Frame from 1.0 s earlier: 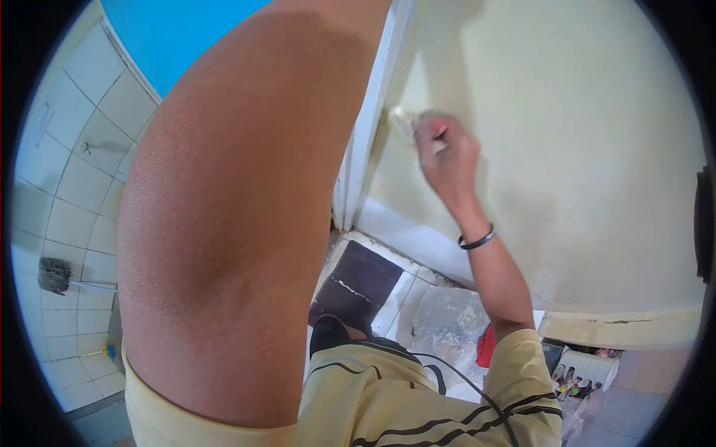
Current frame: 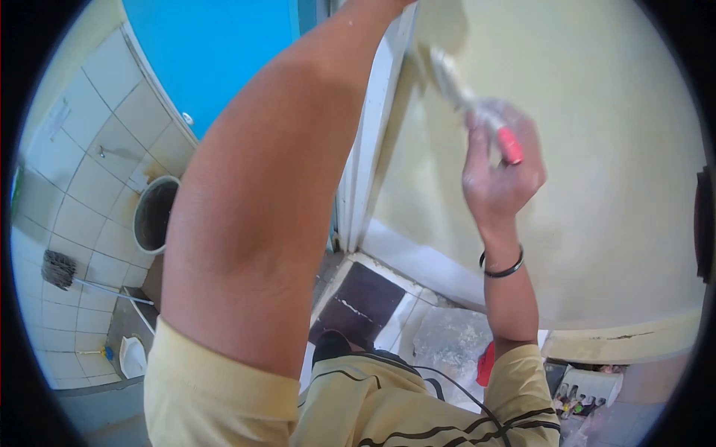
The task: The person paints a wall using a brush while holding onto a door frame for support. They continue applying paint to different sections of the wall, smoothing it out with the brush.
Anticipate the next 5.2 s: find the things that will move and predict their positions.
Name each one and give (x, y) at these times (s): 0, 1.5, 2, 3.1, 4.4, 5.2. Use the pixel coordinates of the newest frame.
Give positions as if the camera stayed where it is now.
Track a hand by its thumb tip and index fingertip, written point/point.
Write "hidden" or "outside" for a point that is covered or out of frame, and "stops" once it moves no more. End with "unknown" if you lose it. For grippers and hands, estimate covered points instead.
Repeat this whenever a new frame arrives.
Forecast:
paintbrush with red-tipped handle: hidden hidden hidden (401, 181) (473, 92) (472, 38)

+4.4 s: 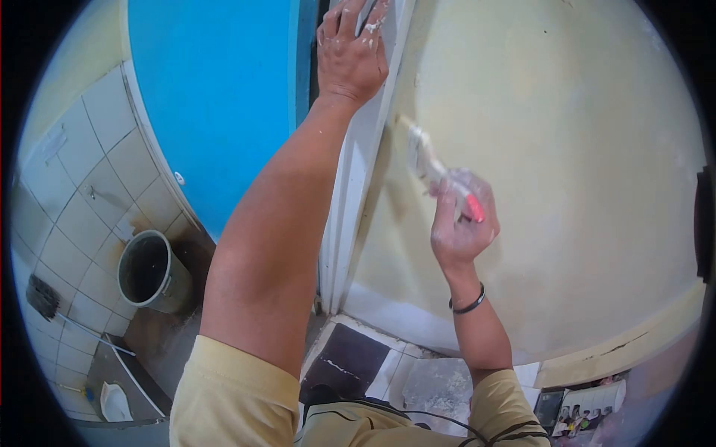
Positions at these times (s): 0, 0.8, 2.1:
paintbrush with red-tipped handle: (436, 173) (435, 128) (404, 240)
right hand: (443, 185)/(452, 177) (441, 154)/(454, 144) (404, 247)/(410, 240)

